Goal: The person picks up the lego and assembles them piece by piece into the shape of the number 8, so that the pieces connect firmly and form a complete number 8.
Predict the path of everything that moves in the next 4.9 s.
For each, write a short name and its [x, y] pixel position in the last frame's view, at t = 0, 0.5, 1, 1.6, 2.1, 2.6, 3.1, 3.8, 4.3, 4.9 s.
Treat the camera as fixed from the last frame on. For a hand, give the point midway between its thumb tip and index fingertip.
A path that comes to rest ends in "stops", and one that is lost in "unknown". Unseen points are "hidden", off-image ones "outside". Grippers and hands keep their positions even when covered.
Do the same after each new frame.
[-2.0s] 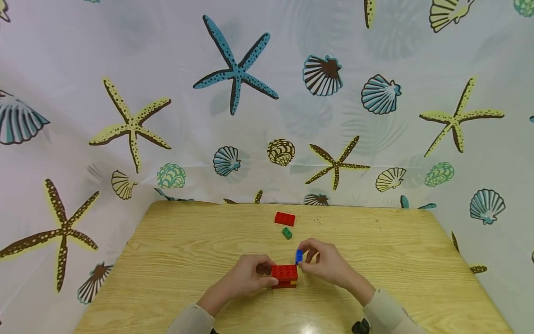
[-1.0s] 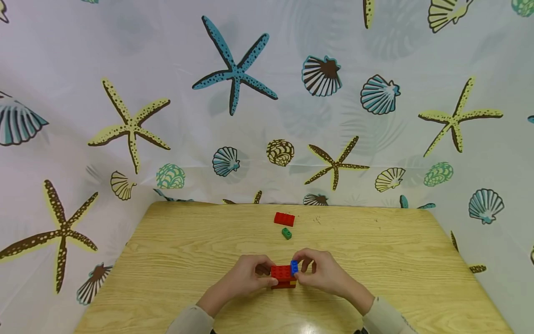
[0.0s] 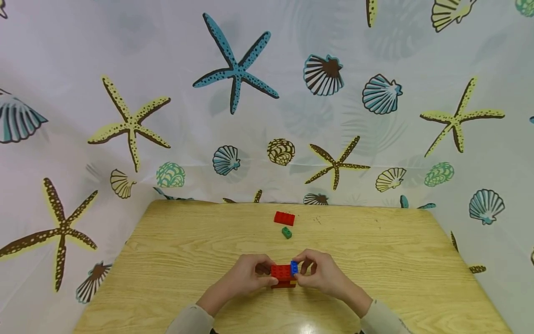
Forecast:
small green lego brick: [287, 233] [287, 233] [287, 233] [287, 233] [287, 233] [287, 233] [287, 233] [286, 230] [282, 231] [276, 241]
left hand: [264, 264] [263, 263] [264, 263] [265, 258] [264, 238] [267, 229] [270, 225] [273, 226] [270, 226] [264, 235]

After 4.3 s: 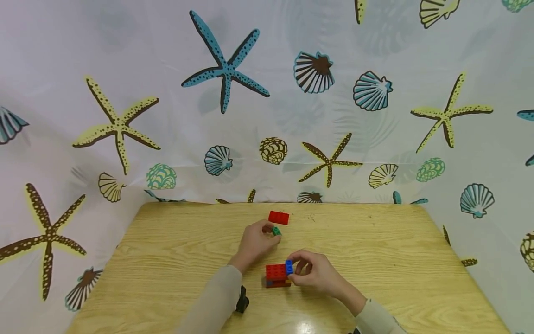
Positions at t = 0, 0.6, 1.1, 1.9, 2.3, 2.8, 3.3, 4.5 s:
small green lego brick: [276, 231] [270, 241] [269, 249] [270, 257] stops
left hand: [264, 226] [258, 235] [257, 241] [259, 249] stops

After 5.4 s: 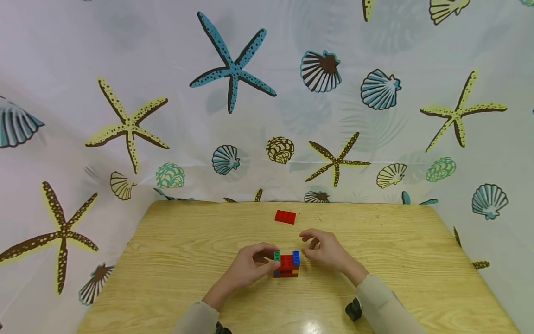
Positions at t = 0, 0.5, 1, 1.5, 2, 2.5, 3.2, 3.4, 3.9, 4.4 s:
long red lego brick: [285, 217] [285, 217] [285, 217] [285, 217] [285, 217] [286, 217] [285, 216] [287, 218] [286, 221] [285, 229]
right hand: [284, 235] [284, 229] [280, 223] [279, 220] [278, 215] [277, 213] [277, 213] [277, 214] [278, 217] [278, 224]

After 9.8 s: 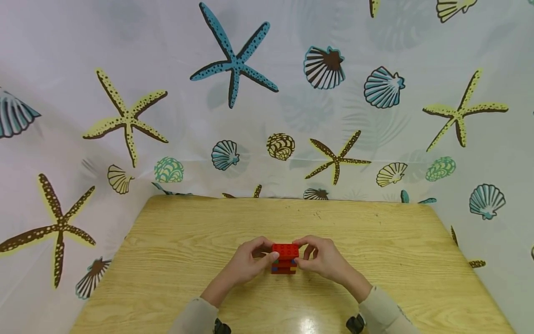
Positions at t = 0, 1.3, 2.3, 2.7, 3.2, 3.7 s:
small blue lego brick: [294, 262] [293, 258] [292, 244] stops
long red lego brick: [285, 250] [284, 248] [283, 235] stops
red lego assembly with blue and yellow bricks: [284, 266] [283, 266] [283, 259] stops
left hand: [264, 243] [265, 241] [261, 229] [261, 228] [262, 232] [262, 233]
right hand: [277, 244] [277, 239] [274, 233] [273, 235] stops

